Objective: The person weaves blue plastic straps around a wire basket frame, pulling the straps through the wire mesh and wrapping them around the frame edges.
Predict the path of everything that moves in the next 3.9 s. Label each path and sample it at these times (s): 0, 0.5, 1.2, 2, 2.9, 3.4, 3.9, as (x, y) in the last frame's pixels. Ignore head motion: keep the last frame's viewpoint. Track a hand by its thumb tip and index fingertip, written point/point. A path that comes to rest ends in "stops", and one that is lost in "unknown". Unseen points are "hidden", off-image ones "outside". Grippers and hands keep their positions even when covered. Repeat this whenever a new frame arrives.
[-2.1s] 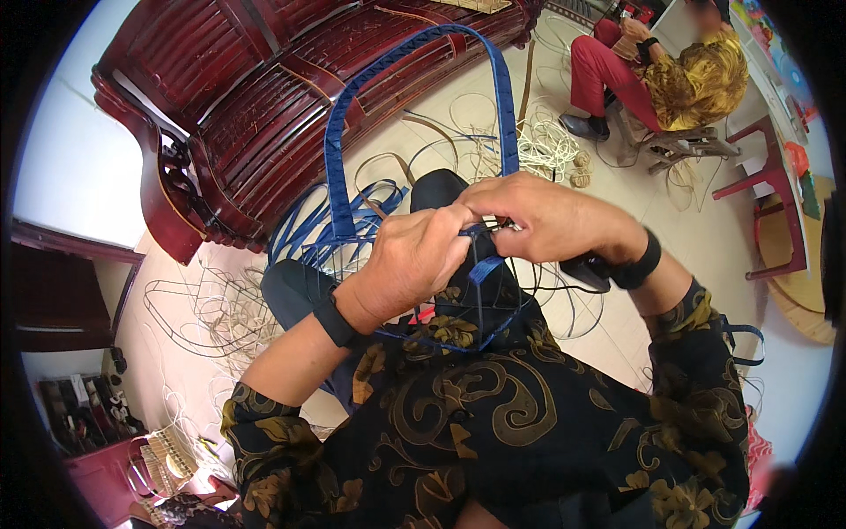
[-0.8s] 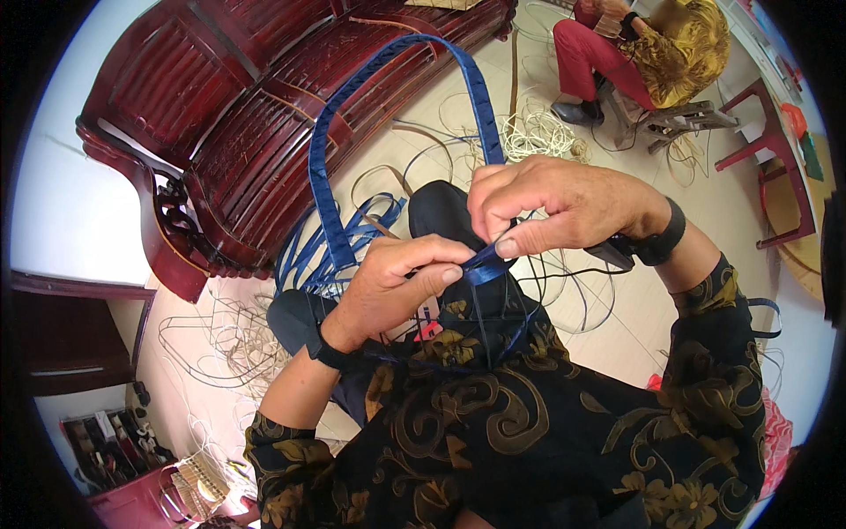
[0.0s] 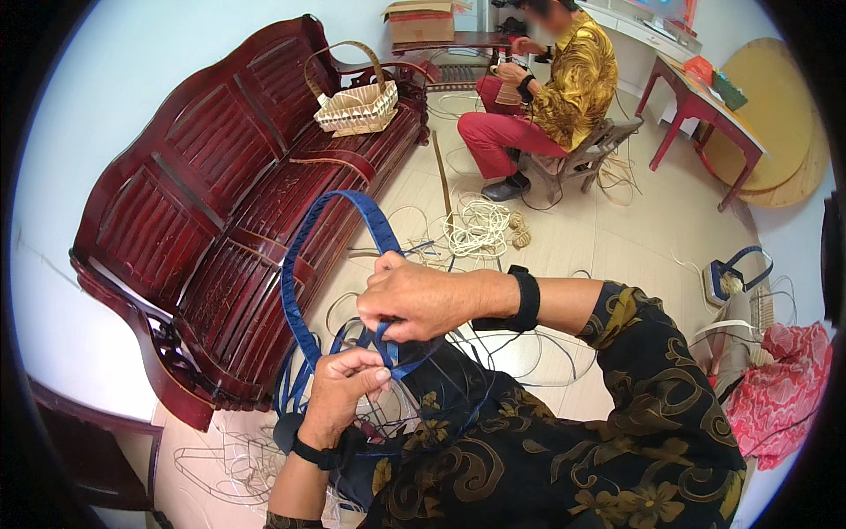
wire basket frame with blue-wrapped handle: (386, 370) (377, 375) (369, 373) (408, 375) (356, 396) (366, 390) (360, 388)
long blue plastic strap: (389, 349) (391, 359) (374, 317) (346, 305) (403, 362) (396, 253) (436, 262)
left hand: (385, 370)/(386, 365) (385, 370)/(388, 365) (380, 365)/(378, 361) (358, 358)/(354, 358) (383, 367)/(388, 360) (394, 355)/(398, 350) (396, 364)/(406, 360)
right hand: (388, 336)/(381, 327) (389, 333)/(389, 330) (364, 289)/(371, 278) (328, 257)/(337, 243) (404, 353)/(411, 343) (373, 228)/(369, 226) (395, 146)/(366, 145)

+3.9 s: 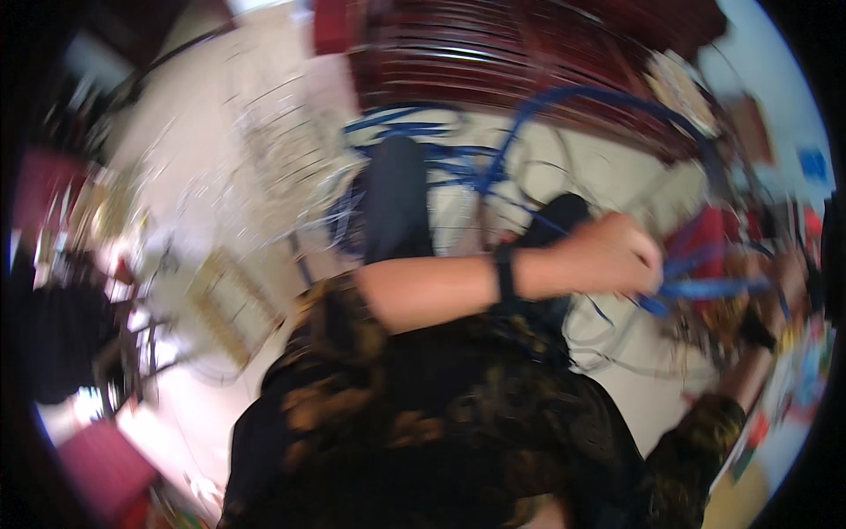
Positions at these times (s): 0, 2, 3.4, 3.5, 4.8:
wire basket frame with blue-wrapped handle: (582, 245) (605, 249) (611, 273) (611, 273) (604, 282)
long blue plastic strap: (714, 287) (672, 295) (677, 285) (675, 290) (674, 293)
left hand: (650, 290)/(646, 292) (626, 277)/(627, 273) (626, 269)/(627, 271) (625, 269)/(626, 271) (619, 275)/(627, 267)
right hand: (754, 211)/(753, 184) (725, 262)/(726, 255) (718, 267)/(721, 261) (731, 272)/(734, 268) (652, 291)/(651, 280)

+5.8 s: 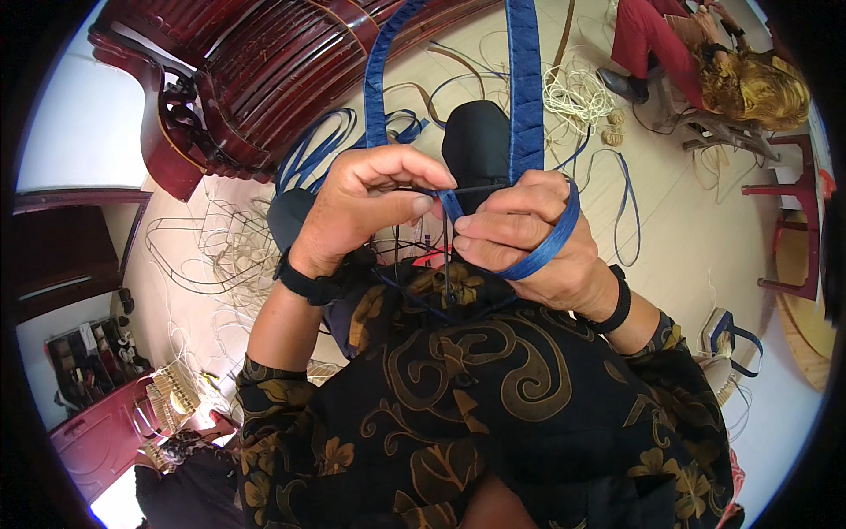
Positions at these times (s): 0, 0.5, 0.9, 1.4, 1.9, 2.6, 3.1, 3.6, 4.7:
wire basket frame with blue-wrapped handle: (443, 218) (438, 215) (431, 214) (420, 208) (412, 211) (413, 212) (413, 210) (418, 206) (458, 202)
long blue plastic strap: (555, 241) (555, 225) (564, 161) (518, 113) (509, 140) (511, 118) (554, 166) (551, 228) (516, 208)
left hand: (427, 206)/(444, 178) (432, 186)/(444, 191) (426, 191)/(439, 189) (435, 193)/(443, 182) (436, 189)/(441, 172) (439, 190)/(444, 172) (430, 178)/(448, 164) (431, 179)/(445, 180) (431, 175)/(417, 179)
right hand: (479, 257)/(473, 247) (475, 257)/(477, 242) (510, 194)/(496, 182) (492, 124)/(486, 114) (465, 158)/(465, 145) (471, 137)/(468, 122) (446, 193)/(430, 169) (470, 250)/(460, 240) (577, 245)/(575, 237)

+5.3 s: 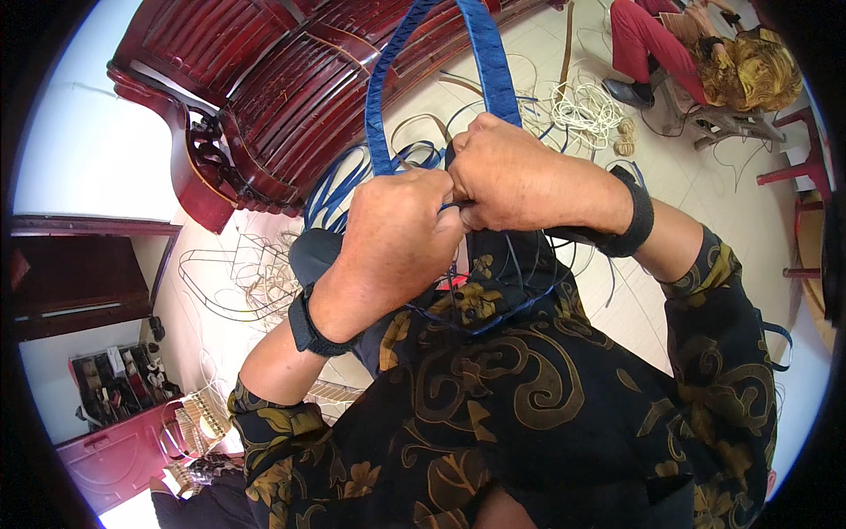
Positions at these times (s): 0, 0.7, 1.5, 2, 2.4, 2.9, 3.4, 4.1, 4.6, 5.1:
long blue plastic strap: (452, 206) (442, 191) (451, 176) (608, 116) (632, 212) (532, 198) (492, 210) (536, 226) (543, 221) (451, 216)
left hand: (445, 206)/(438, 204) (434, 182)/(418, 201) (448, 196)/(452, 206) (432, 204)/(439, 206) (424, 207)/(432, 202) (439, 215)/(447, 204) (436, 218)/(444, 209) stops
right hand: (468, 214)/(469, 198) (460, 181)/(454, 171) (470, 169)/(440, 155) unknown

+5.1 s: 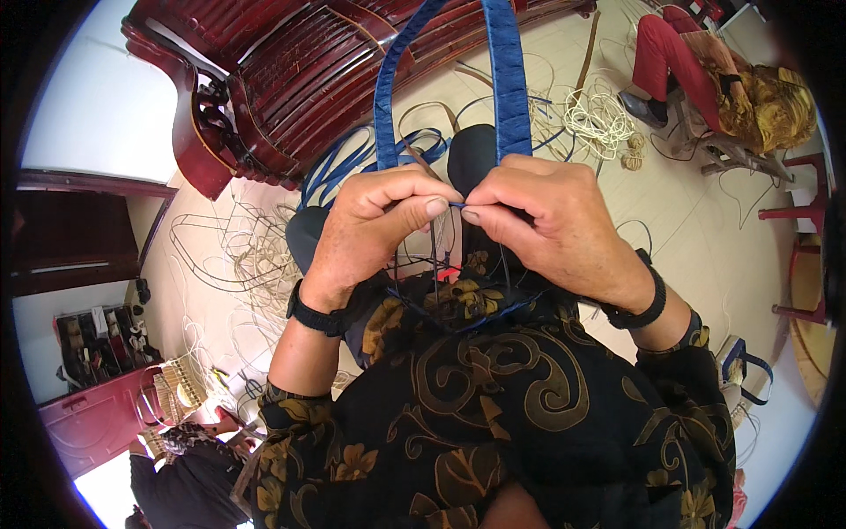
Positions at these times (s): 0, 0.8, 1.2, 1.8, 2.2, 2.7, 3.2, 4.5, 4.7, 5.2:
wire basket frame with blue-wrapped handle: (456, 225) (461, 212) (477, 216) (472, 221) (475, 218) (477, 213) (480, 205) stops
long blue plastic strap: (457, 205) (458, 206) (464, 197) (446, 189) (440, 195) (441, 192) (448, 206) stops
left hand: (444, 204)/(455, 200) (438, 193)/(448, 177) (427, 213)/(443, 197) (411, 206)/(417, 188) (408, 207)/(412, 184) (418, 202)/(422, 190) (423, 179)/(431, 186) (423, 215)/(419, 209) (428, 215)/(422, 210) (437, 207)/(420, 212)
right hand: (477, 222)/(483, 206) (502, 240)/(497, 229) (499, 191)/(501, 192) (486, 177)/(486, 180) (485, 186)/(495, 193) (472, 170)/(485, 177) (486, 244)/(495, 243) (490, 256)/(498, 238) (491, 257)/(496, 240) (490, 254)/(476, 221)

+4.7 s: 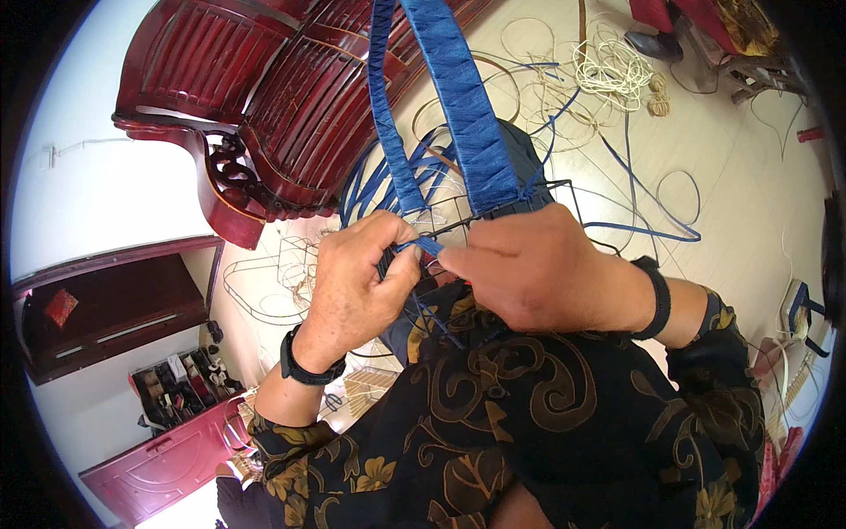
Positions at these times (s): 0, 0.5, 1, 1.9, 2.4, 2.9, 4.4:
wire basket frame with blue-wrapped handle: (463, 225) (464, 227) (477, 243) (464, 242) (466, 239) (475, 248) (481, 241)
long blue plastic strap: (428, 246) (431, 244) (445, 256) (417, 227) (420, 221) (513, 245) (527, 181)
left hand: (410, 255)/(402, 251) (417, 244)/(404, 251) (416, 242)/(401, 242) (416, 236)/(404, 233) (413, 214)/(423, 231) (419, 223)/(424, 229) (418, 230)/(421, 231)
right hand: (479, 285)/(475, 271) (483, 277)/(458, 250) (479, 241)/(502, 233) (442, 217)/(442, 208) (439, 217)/(444, 207) (457, 195)/(430, 187) (793, 137)/(786, 117)

